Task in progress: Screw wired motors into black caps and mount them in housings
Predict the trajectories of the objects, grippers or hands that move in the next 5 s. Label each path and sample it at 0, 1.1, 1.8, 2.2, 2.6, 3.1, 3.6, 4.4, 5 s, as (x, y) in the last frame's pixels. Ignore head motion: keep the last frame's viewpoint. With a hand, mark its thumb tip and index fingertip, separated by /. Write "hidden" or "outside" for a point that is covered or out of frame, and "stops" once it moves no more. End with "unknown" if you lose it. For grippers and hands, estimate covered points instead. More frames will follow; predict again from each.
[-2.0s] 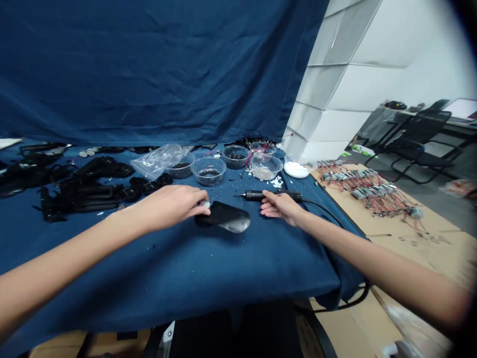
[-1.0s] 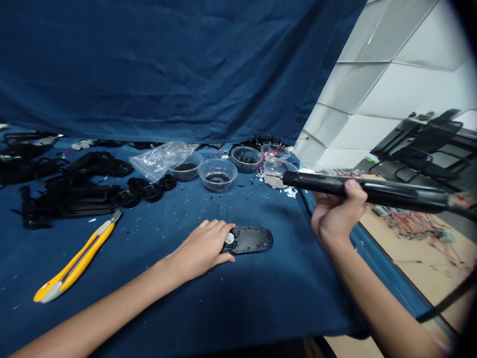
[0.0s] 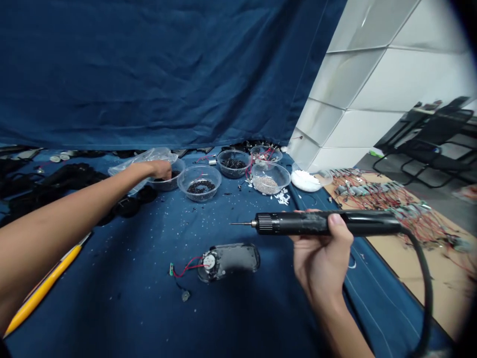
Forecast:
black corded electric screwdriver: (322, 224) (313, 221) (304, 223) (290, 227) (286, 227) (288, 229) (303, 230) (291, 231) (195, 231)
right hand: (334, 214)/(318, 213) (323, 210)/(308, 210) (316, 213)/(302, 213) (301, 215)/(290, 218) (296, 216)/(287, 220) (295, 217)/(288, 220) (304, 221)/(303, 219) (288, 223)/(290, 219) (181, 256)/(189, 214)

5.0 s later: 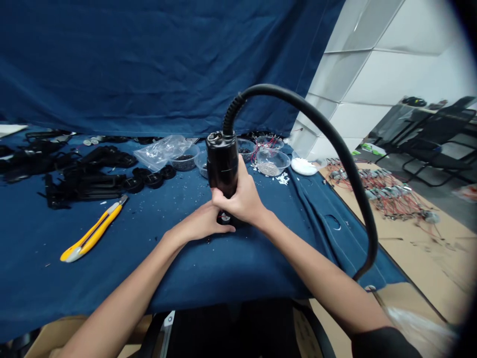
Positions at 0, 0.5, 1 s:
black corded electric screwdriver: (224, 169) (235, 168) hidden
right hand: (212, 190)/(218, 163) (213, 179)/(225, 167) unknown

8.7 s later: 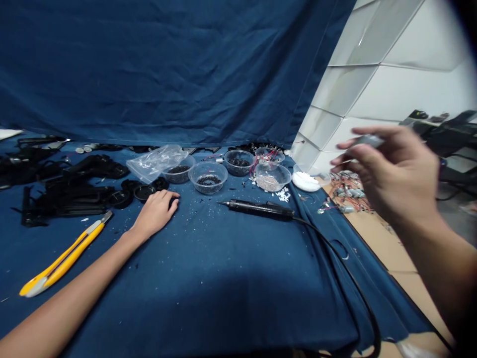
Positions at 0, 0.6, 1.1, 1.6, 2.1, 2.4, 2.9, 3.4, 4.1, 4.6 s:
small silver motor with red wires: (367, 142) (261, 230) (260, 248) (231, 239) (177, 227) (173, 227) (167, 228) stops
small silver motor with red wires: (347, 209) (338, 216) (337, 213) (337, 212) (311, 235) (291, 253) stops
left hand: (178, 201)/(179, 197) (264, 240)/(257, 216) (260, 254)/(266, 244) (234, 242)/(238, 235) (180, 232)/(186, 222) (183, 229)/(188, 217) (213, 226)/(207, 224) (215, 224)/(214, 225) stops
right hand: (349, 157)/(343, 139) (259, 237)/(256, 222) unknown

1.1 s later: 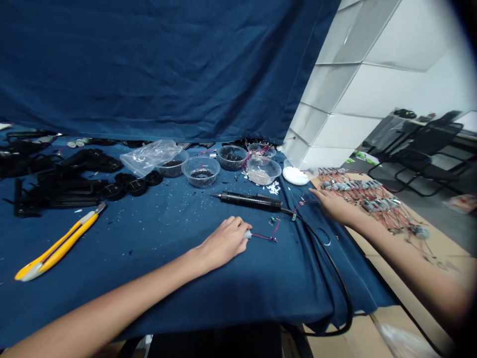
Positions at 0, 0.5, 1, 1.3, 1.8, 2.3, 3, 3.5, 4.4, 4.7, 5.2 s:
small silver motor with red wires: (247, 234) (221, 226) (169, 215) (165, 215) (159, 215) stops
small silver motor with red wires: (320, 203) (322, 203) (294, 221) (277, 239) stops
left hand: (248, 240)/(254, 231) (224, 230)/(228, 223) (173, 221)/(179, 211) (175, 217)/(181, 207) (205, 215)/(198, 213) (206, 213)/(206, 215) (206, 213)/(203, 216) (207, 215)/(205, 217) (205, 211)/(207, 210) (209, 217)/(213, 216) (208, 218)/(210, 219)

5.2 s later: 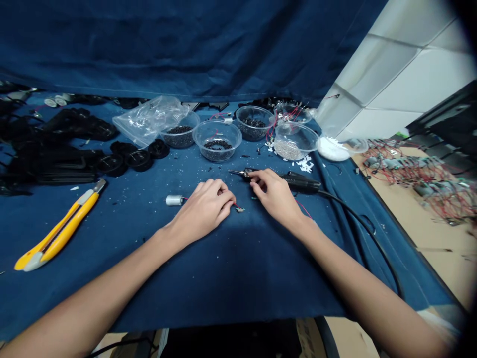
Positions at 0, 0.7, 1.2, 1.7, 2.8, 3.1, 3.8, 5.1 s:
small silver motor with red wires: (174, 201) hidden hidden (171, 212) (228, 221) (233, 216) (231, 207) (231, 207)
small silver motor with red wires: (316, 228) (316, 227) (466, 169) hidden (375, 195) stops
left hand: (232, 203)/(233, 203) (201, 217)/(210, 209) (201, 212)/(208, 203) (193, 222)/(189, 190) (239, 224)/(233, 209) (243, 226)/(239, 209) (222, 211)/(218, 215) (221, 211)/(219, 213)
right hand: (252, 183)/(245, 177) (311, 228)/(309, 219) (465, 175)/(459, 169) (384, 194)/(392, 168) (259, 221)/(252, 215) (276, 216)/(274, 212) (300, 164)/(297, 162) (305, 170)/(304, 170)

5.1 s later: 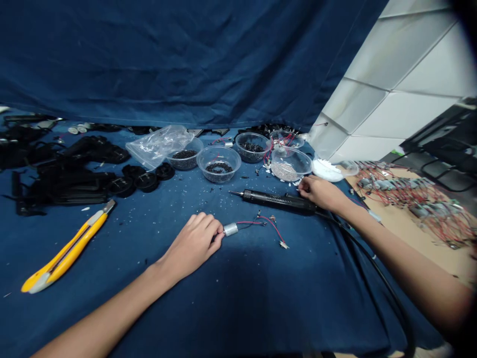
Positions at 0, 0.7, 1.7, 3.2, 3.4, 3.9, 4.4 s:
small silver motor with red wires: (231, 230) (229, 243) stops
yellow utility knife: (69, 250) (74, 243) (167, 292) (177, 289) stops
tiny white plastic piece: (299, 188) (241, 240) (202, 253) (203, 242) stops
left hand: (221, 233)/(220, 234) (105, 239)/(81, 226) (173, 301)/(177, 268) (183, 296)/(180, 265) (177, 291)/(178, 265) stops
right hand: (302, 191)/(301, 191) (249, 249)/(246, 246) (205, 249)/(204, 253) (209, 242)/(208, 247) stops

